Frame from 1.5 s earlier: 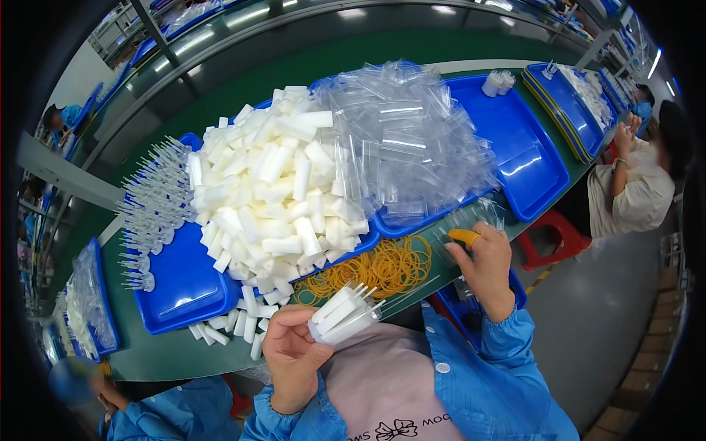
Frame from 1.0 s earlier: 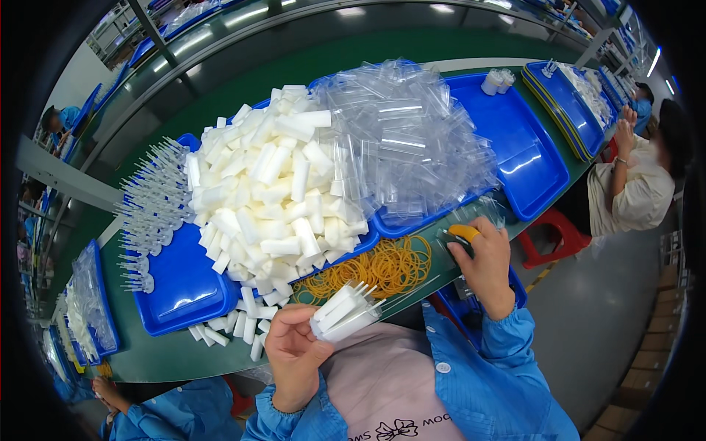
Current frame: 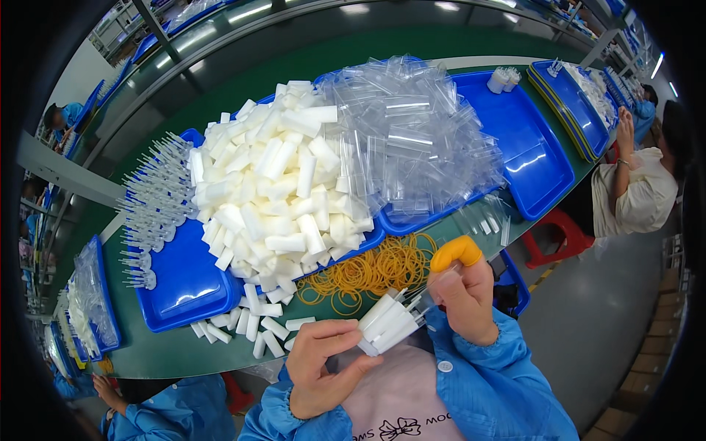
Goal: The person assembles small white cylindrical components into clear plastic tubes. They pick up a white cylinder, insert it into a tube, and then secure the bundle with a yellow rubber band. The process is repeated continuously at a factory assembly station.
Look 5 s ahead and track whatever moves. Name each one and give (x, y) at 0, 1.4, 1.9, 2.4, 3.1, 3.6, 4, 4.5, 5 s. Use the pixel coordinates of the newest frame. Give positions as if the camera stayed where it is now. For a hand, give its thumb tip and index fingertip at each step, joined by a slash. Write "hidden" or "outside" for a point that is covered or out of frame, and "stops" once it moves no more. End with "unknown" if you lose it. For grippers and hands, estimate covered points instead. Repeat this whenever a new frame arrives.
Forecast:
pronged plastic holder filled with white foam pieces: (387, 324) (397, 320) (384, 332) (376, 341) (226, 352) (230, 352) (279, 347) (318, 361) (296, 343)
clear plastic sleeve: (420, 300) (411, 308) (390, 298) (376, 332) hidden hidden hidden hidden hidden
yellow rubber band: hidden hidden hidden hidden hidden (313, 295) (337, 292) (358, 332) (324, 357)
left hand: (382, 360)/(354, 336) (392, 358)/(370, 305) (369, 334)/(397, 306) (366, 349)/(394, 317) (240, 362)/(230, 312) (243, 360)/(233, 321) (318, 343)/(293, 320) (341, 385)/(342, 306) (334, 364)/(317, 315)
right hand: (439, 275)/(436, 267) (425, 296)/(425, 286) (397, 342)/(390, 272) (379, 368)/(351, 314) (335, 316)/(326, 292) (329, 296)/(327, 288) (340, 291)/(325, 269) (383, 274)/(347, 250) (376, 379)/(344, 371)

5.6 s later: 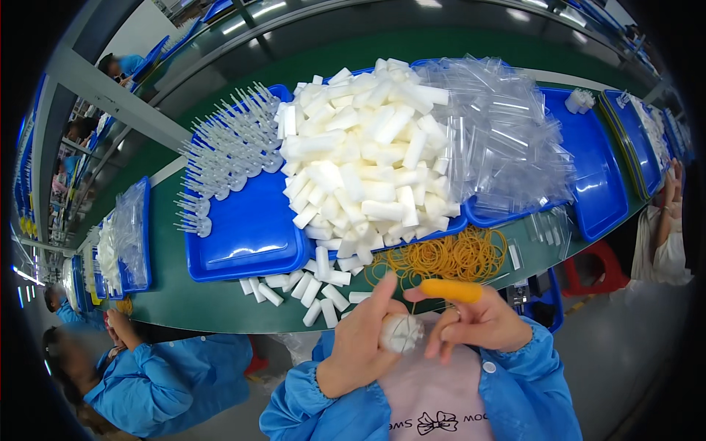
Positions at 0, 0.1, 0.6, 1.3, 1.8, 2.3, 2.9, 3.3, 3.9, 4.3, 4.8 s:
pronged plastic holder filled with white foam pieces: (400, 333) (406, 326) (361, 310) (357, 306) (391, 318) (403, 317) (404, 318) (399, 318) (403, 318) (409, 316) (354, 297)
yellow rubber band: (413, 312) (406, 312) (367, 314) (369, 312) (376, 326) (393, 325) (395, 327) (390, 329) (393, 327) (398, 325) (359, 306)
thin metal tweezers: hidden hidden (458, 299) (469, 305) (498, 296) (475, 290) (488, 275) (464, 267) (471, 270) (483, 290) (467, 302)
left hand: (416, 332)/(394, 279) (415, 327)/(388, 268) (356, 315)/(369, 263) (360, 324)/(370, 285) (417, 340)/(404, 293) (431, 336)/(413, 287) (431, 343)/(422, 294) (427, 343)/(415, 295) (426, 332)/(414, 290) (425, 325)/(415, 286) (337, 302)/(348, 251)
right hand: (446, 338)/(418, 297) (424, 348)/(406, 306) (477, 305)/(482, 292) (479, 310)/(481, 298) (472, 306)/(471, 296) (444, 308)/(439, 300) (465, 294)/(453, 286) (444, 293)/(434, 287) (445, 291)/(437, 283) (441, 306)/(437, 296) (489, 307)/(481, 288)

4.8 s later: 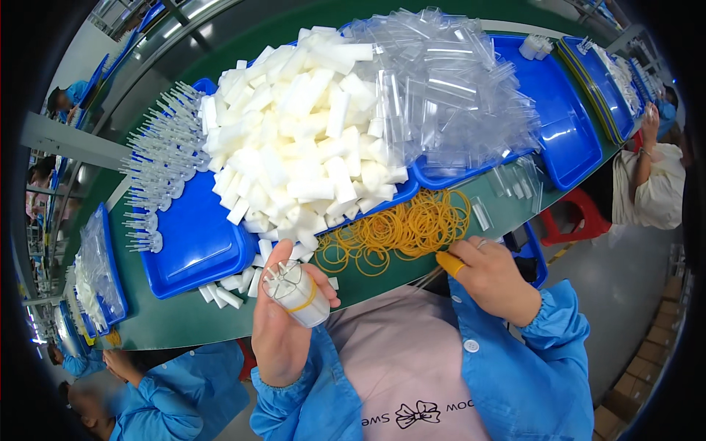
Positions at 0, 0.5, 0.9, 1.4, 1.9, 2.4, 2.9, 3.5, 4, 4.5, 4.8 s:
pronged plastic holder filled with white foam pieces: (297, 293) (300, 305) (337, 298) (387, 311) (387, 308) (391, 304) (393, 304) (390, 306) (396, 305) (582, 89) (527, 45)
yellow rubber band: (304, 302) (301, 310) (339, 298) (384, 314) (386, 304) (391, 296) (393, 298) (390, 318) (392, 323) (568, 93) hidden
thin metal tweezers: (430, 276) (406, 262) stops
left hand: (275, 304)/(285, 242) (286, 322)/(306, 263) (320, 305)/(328, 248) (380, 322)/(387, 268) (379, 314)/(392, 268) (376, 311)/(396, 267) (385, 314)/(397, 265) (374, 325)/(389, 269) (377, 317)/(406, 277) (264, 307)/(258, 285) (155, 258)/(142, 255)
right hand: (459, 275)/(446, 257) (440, 260)/(445, 249) (438, 268)/(439, 247) (392, 342)/(378, 288) (397, 342)/(384, 279) (402, 337)/(389, 276) (400, 337)/(392, 276) (425, 336)/(407, 247) (411, 337)/(382, 269) (574, 101)/(578, 76) (520, 49)/(527, 37)

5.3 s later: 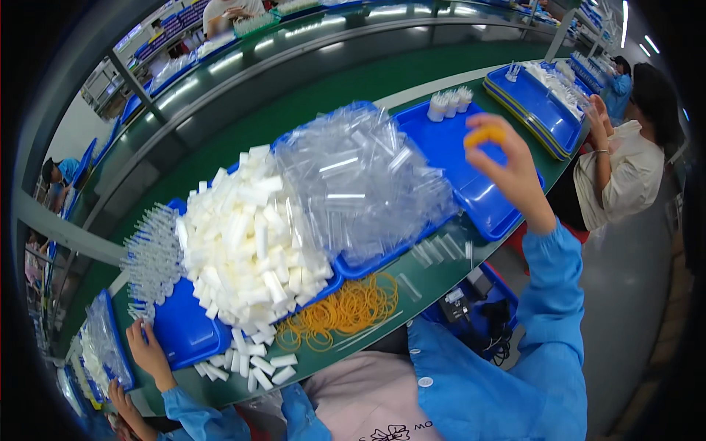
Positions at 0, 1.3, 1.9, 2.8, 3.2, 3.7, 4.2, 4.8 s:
pronged plastic holder: (141, 315) (210, 377) (304, 398) (297, 396) (289, 406) (209, 396) (216, 394) (261, 395)
white foam piece: (284, 361) (290, 355) (314, 353) (296, 404) (274, 417) (207, 393) (212, 390) hidden
left hand: (146, 327)/(139, 320) (209, 389)/(203, 385) (296, 422)/(292, 409) (301, 418)/(292, 409) (291, 423)/(278, 416) (211, 412)/(207, 409) (219, 408)/(210, 405) (253, 414)/(252, 412)
right hand: (473, 159)/(472, 145) (306, 356)/(297, 347) (322, 338)/(309, 335) (310, 395)/(301, 384) (288, 410)/(280, 398) (255, 363)/(244, 358) (226, 336)/(209, 307) (240, 347)/(227, 320)

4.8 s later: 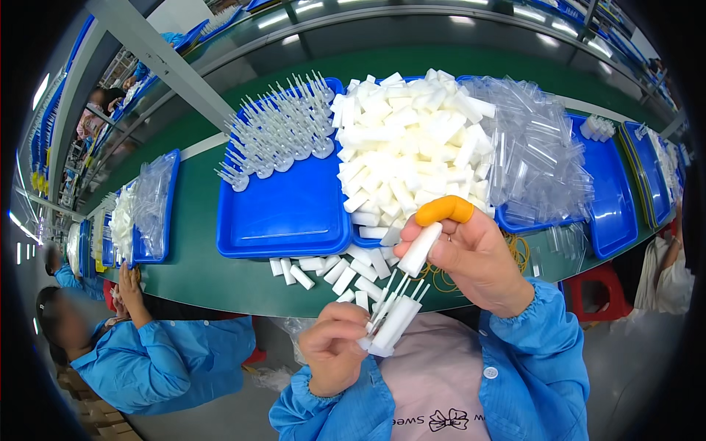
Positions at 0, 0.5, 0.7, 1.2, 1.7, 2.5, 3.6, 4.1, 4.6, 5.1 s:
pronged plastic holder: (390, 320) (404, 322) (409, 326) (360, 286) (358, 286) (350, 282) (429, 319) (423, 319) (313, 277) (325, 289)
white foam piece: (420, 248) (411, 316) (413, 323) hidden hidden hidden hidden hidden hidden hidden
white foam piece: hidden hidden hidden hidden (411, 269) (416, 271) (469, 268) (436, 318) hidden hidden
white foam piece: (386, 307) (386, 307) (386, 307) (386, 307) (386, 307) (386, 307) (386, 307) (386, 307) (386, 307) (410, 295)
left hand: (370, 342)/(362, 339) (389, 343)/(386, 329) (389, 337)/(384, 318) (341, 310)/(332, 292) (343, 309)/(333, 291) (332, 306)/(324, 290) (399, 350)/(420, 337) (409, 335)/(411, 318) (300, 304)/(289, 283) (302, 314)/(297, 296)
right hand: (430, 249)/(412, 215) (426, 314)/(413, 284) (433, 320)/(414, 281) (429, 236)/(422, 225) (439, 257)/(425, 243) (438, 279)/(429, 264) (479, 252)/(469, 243) (446, 307)/(448, 293) (403, 316)/(400, 299) (426, 300)/(422, 285)

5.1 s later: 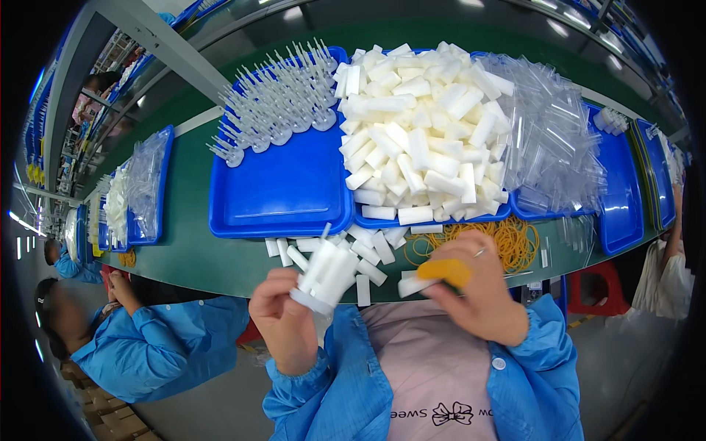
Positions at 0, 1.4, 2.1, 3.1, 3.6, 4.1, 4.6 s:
pronged plastic holder: (325, 276) (407, 335) (312, 283) (410, 311) (433, 315) (441, 320) (442, 297)
white foam piece: (417, 283) (407, 326) hidden hidden hidden hidden hidden
white foam piece: hidden hidden (370, 276) (429, 264) (466, 259) (451, 314) (448, 295)
left hand: (300, 304)/(294, 283) (393, 346)/(385, 329) (307, 310)/(288, 314) (391, 351)/(395, 355) (404, 357)/(408, 362) (408, 355)/(408, 366) (442, 340)/(411, 274)
right hand: (433, 288)/(430, 273) (422, 312)/(421, 286) (389, 291)/(370, 277) (431, 253)/(418, 229) (481, 253)/(466, 227) (466, 308)/(461, 287) (463, 296)/(466, 267)

